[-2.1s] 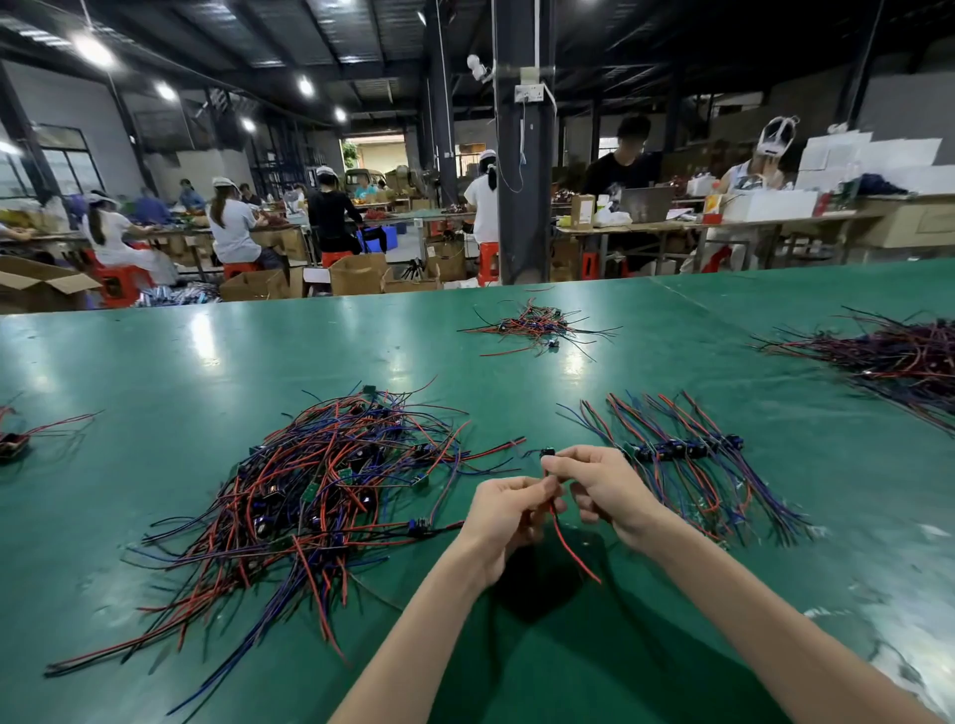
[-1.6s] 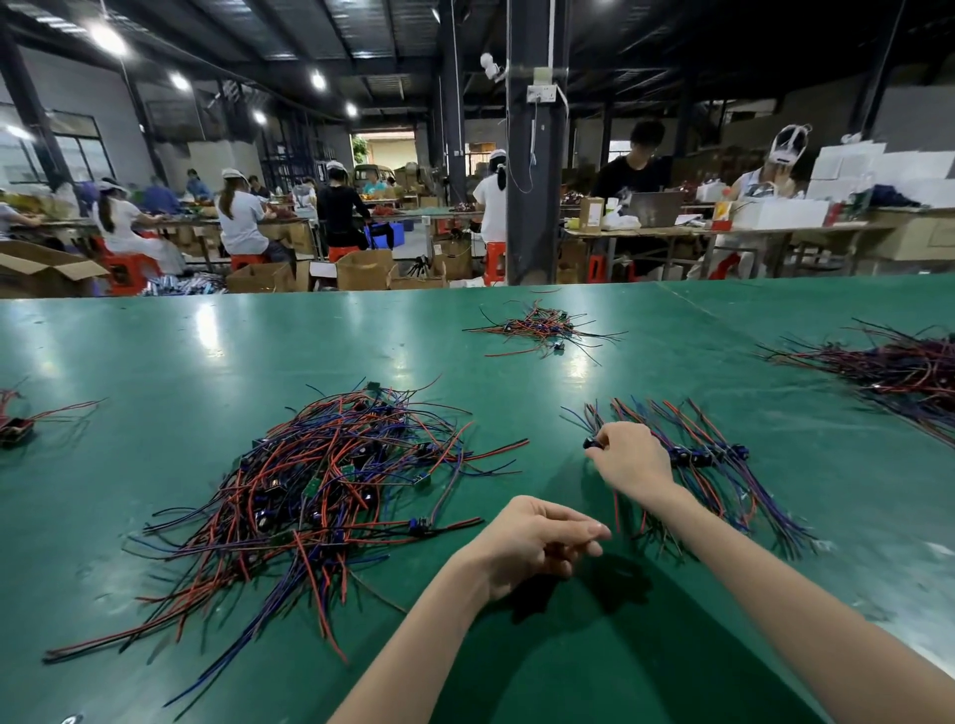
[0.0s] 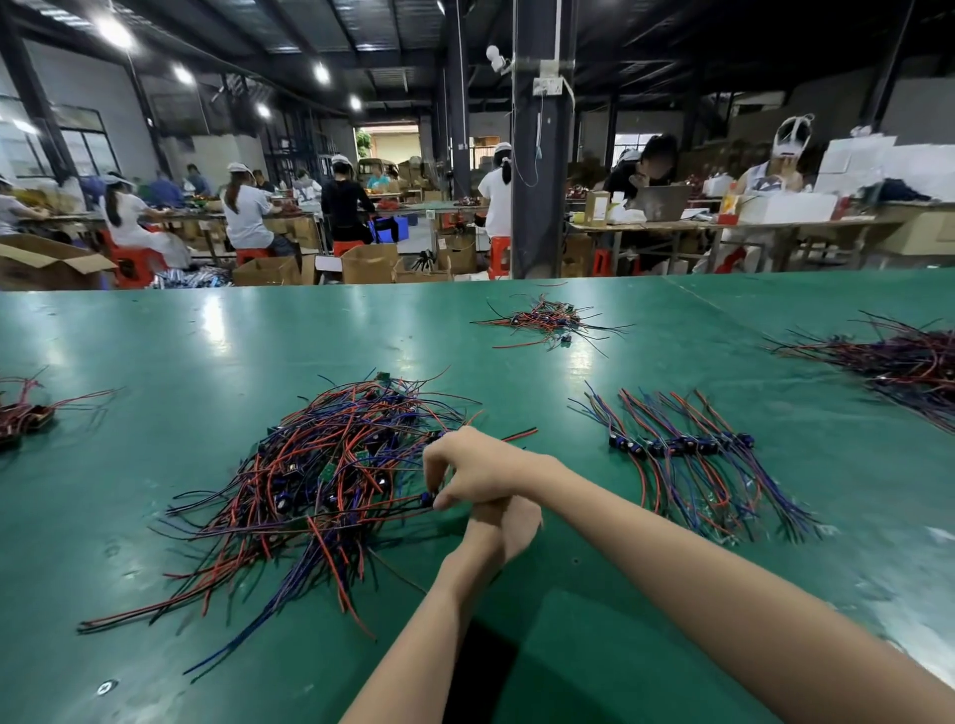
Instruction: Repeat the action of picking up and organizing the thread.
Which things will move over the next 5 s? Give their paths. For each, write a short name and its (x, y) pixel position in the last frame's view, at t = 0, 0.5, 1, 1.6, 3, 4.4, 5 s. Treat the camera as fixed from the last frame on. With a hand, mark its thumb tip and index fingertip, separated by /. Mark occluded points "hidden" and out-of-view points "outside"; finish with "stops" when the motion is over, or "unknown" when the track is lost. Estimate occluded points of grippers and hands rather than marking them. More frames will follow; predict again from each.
small black module with red and blue wires: (428, 499) (469, 450) (459, 426) (537, 441) (557, 470) (544, 493) (543, 504)
right hand: (435, 506)/(434, 489) (483, 446)/(459, 437) (475, 430)/(455, 422) (558, 453)/(531, 435) (550, 460)/(546, 450) (536, 457)/(538, 456) (534, 467)/(537, 459)

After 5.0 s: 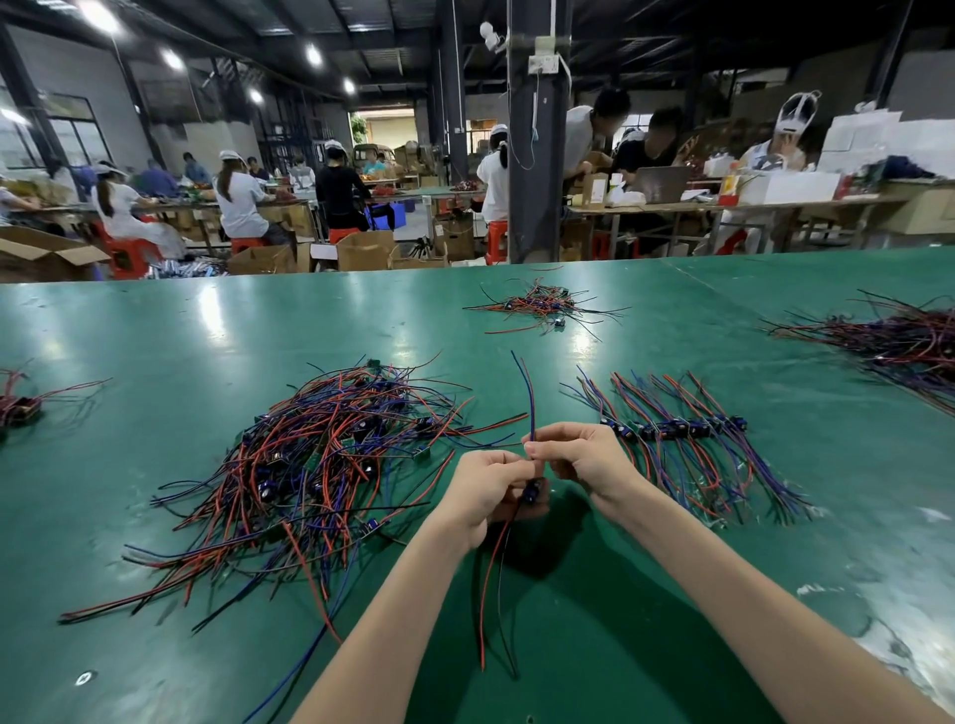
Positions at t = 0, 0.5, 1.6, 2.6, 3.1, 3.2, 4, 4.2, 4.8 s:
small black module with red and blue wires: (530, 491) (527, 494) (525, 500) (531, 508) (534, 513) (534, 508) (500, 459) (501, 457) (522, 445)
left hand: (542, 470)/(536, 473) (543, 472)/(526, 481) (546, 476)/(533, 483) (557, 486)/(543, 494) (563, 491)/(546, 495) (565, 487)/(549, 491) (502, 426)/(496, 438) (503, 425)/(497, 436) (518, 437)/(515, 431)
right hand: (522, 455)/(525, 446) (519, 450)/(525, 447) (587, 398)/(597, 408) (587, 394)/(597, 401) (585, 391)/(589, 404) (588, 400)/(595, 410) (500, 482)/(498, 484) (494, 483)/(492, 481) (512, 464)/(508, 465)

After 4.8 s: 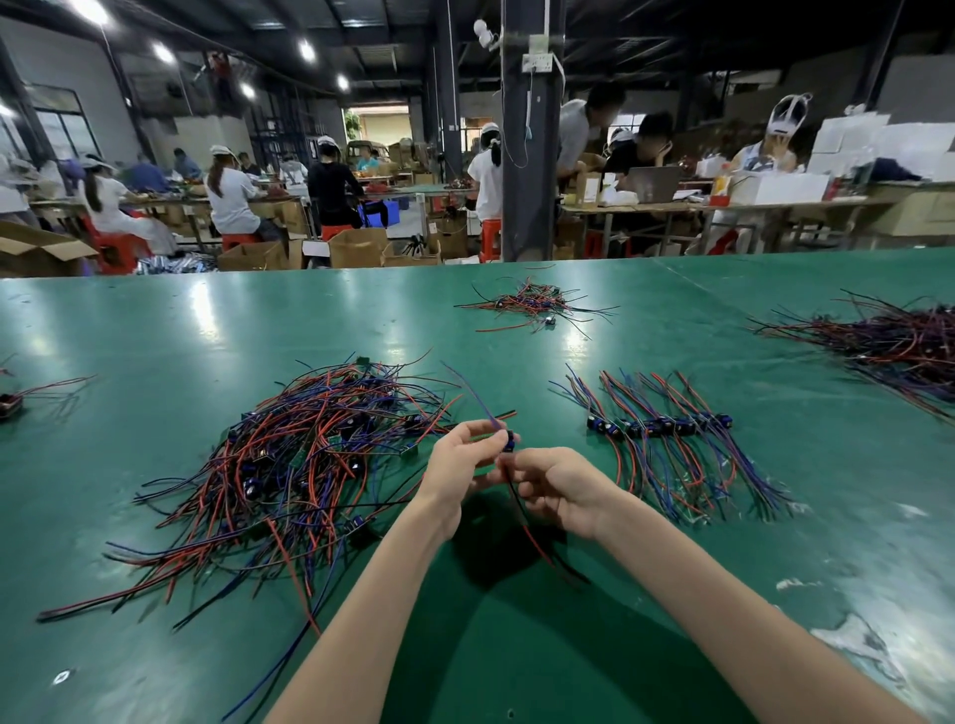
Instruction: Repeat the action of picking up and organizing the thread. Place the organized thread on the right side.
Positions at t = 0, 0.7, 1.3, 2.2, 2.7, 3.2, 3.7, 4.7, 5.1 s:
small black module with red and blue wires: (509, 442) (494, 433) (491, 437) (430, 414) (436, 418) (513, 440) (575, 435) (587, 426) (594, 422)
small black module with red and blue wires: hidden hidden hidden hidden hidden hidden hidden (418, 437) (480, 456)
left hand: (505, 434)/(502, 427) (509, 448)/(495, 427) (502, 461)/(489, 425) (446, 432)/(428, 412) (456, 435)/(443, 417) (521, 464)/(514, 438) (508, 450)/(511, 438) (429, 471)/(428, 431) (501, 433)/(504, 419)
right hand: (499, 460)/(495, 461) (503, 471)/(497, 474) (497, 483)/(493, 489) (517, 511)/(502, 520) (529, 515)/(512, 522) (517, 474)/(522, 482) (602, 450)/(599, 456) (566, 429)/(576, 423) (492, 499)/(479, 483)

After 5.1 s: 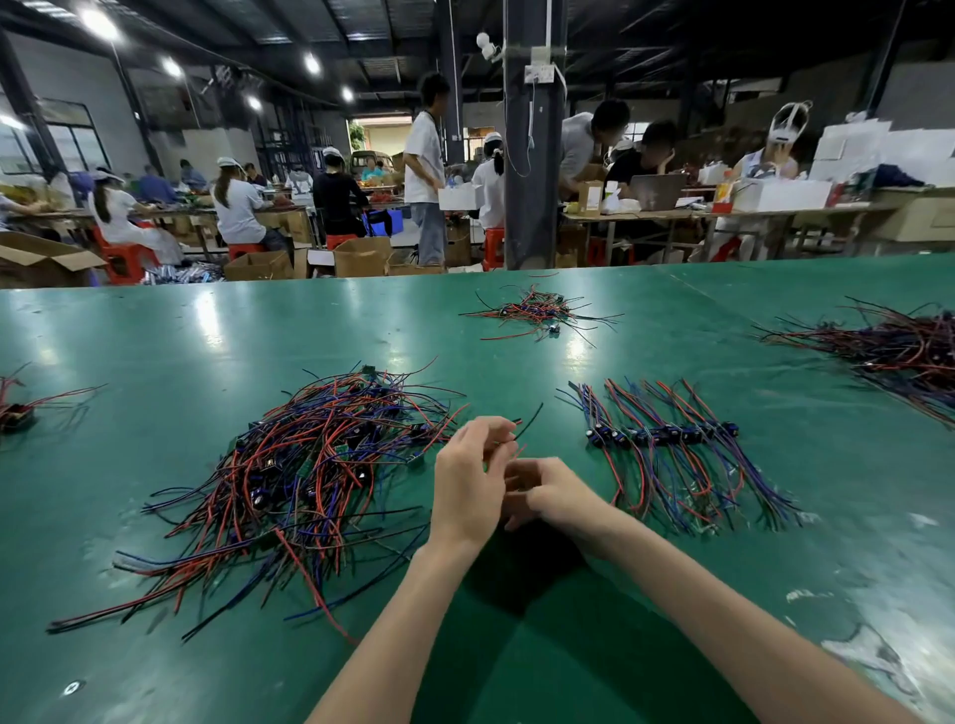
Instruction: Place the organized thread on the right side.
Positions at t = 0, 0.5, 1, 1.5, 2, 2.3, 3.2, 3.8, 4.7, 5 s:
small black module with red and blue wires: (486, 466) (525, 462) (524, 447) (531, 468) (530, 483) (537, 491) (530, 505) (543, 525) (529, 497) (533, 505)
left hand: (507, 442)/(510, 428) (505, 453)/(512, 449) (519, 466)/(513, 453) (529, 458)/(520, 466) (538, 474)/(525, 476) (542, 465)/(540, 480) (550, 484)/(536, 496) (565, 511)/(544, 513) (551, 479)/(538, 488) (553, 488)/(540, 498)
right hand: (498, 508)/(485, 492) (553, 424)/(553, 418) (534, 429)/(540, 439) (528, 453)/(545, 432) (522, 458)/(520, 447) (526, 453)/(530, 449) (517, 463)/(524, 460) (551, 434)/(570, 430) (537, 424)/(532, 451) (526, 454)/(540, 456)

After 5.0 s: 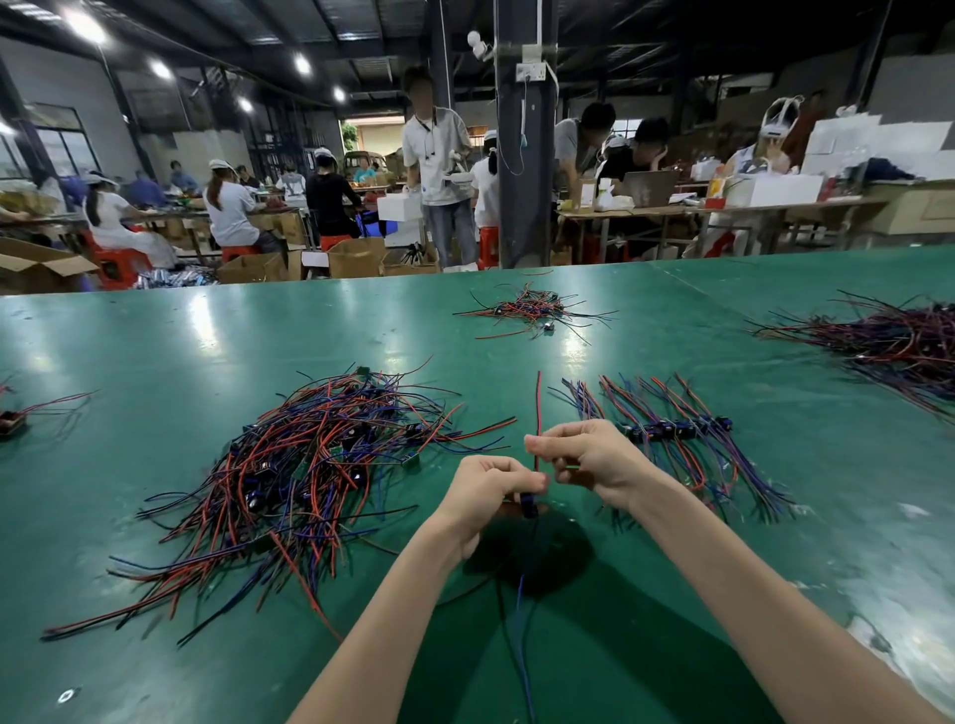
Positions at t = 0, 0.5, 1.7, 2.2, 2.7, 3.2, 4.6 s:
small black module with red and blue wires: (528, 503) (542, 521) (495, 449) (495, 445) (488, 444) (465, 438) (436, 434)
left hand: (548, 486)/(535, 495) (567, 501)/(552, 509) (514, 456)/(513, 463) (514, 458)/(516, 463) (504, 462)/(508, 469) (482, 452)/(486, 455) (459, 442)/(461, 446)
right hand: (520, 452)/(534, 454) (568, 405)/(578, 416) (501, 470)/(495, 484) (501, 480)/(490, 487) (497, 495)/(492, 506) (487, 513)/(500, 532) (483, 526)/(484, 537)

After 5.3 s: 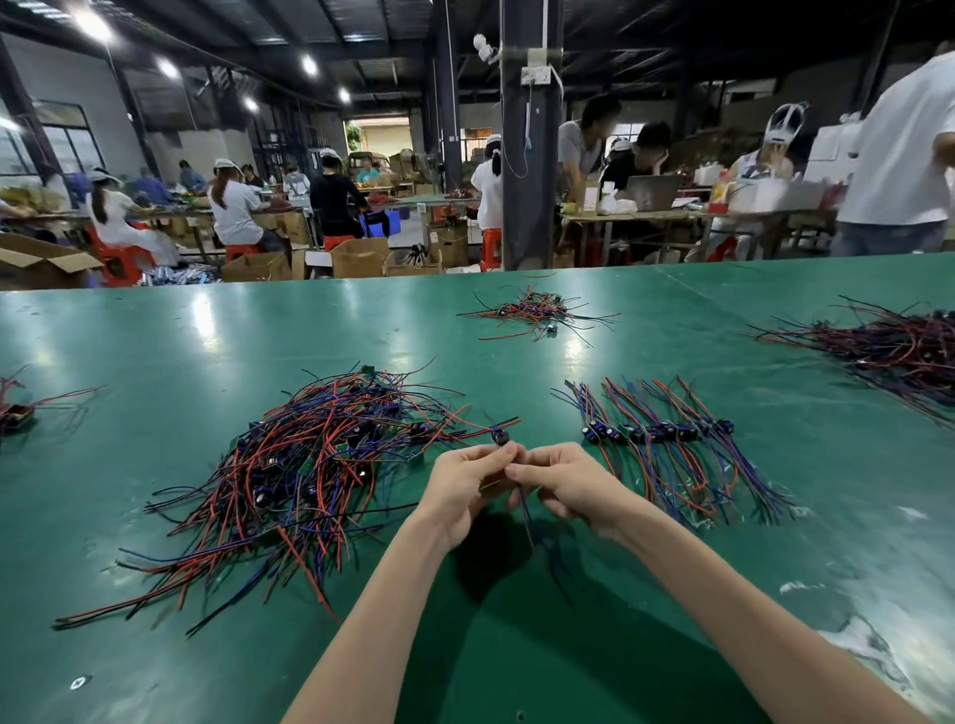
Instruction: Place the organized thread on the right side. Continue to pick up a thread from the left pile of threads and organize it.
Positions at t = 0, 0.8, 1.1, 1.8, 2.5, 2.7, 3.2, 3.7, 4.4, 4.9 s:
small black module with red and blue wires: (500, 437) (712, 428) (704, 441) (689, 434) stops
small black module with red and blue wires: hidden hidden hidden (382, 432) (525, 446) (520, 461) (507, 485) (504, 508) stops
left hand: (516, 450)/(523, 456) (507, 445)/(524, 455) (505, 450)/(523, 456) (410, 443)/(413, 436) (514, 449)/(511, 446) (509, 443)/(512, 445) (509, 443)/(512, 455) (453, 414)/(456, 426) (440, 411)/(446, 421) (436, 413)/(444, 424)
right hand: (506, 469)/(505, 482) (729, 432)/(715, 427) (703, 453)/(712, 445) (560, 437)/(557, 413) (521, 434)/(524, 438) (514, 449)/(517, 452) (498, 477)/(506, 477) (492, 498)/(501, 501) stops

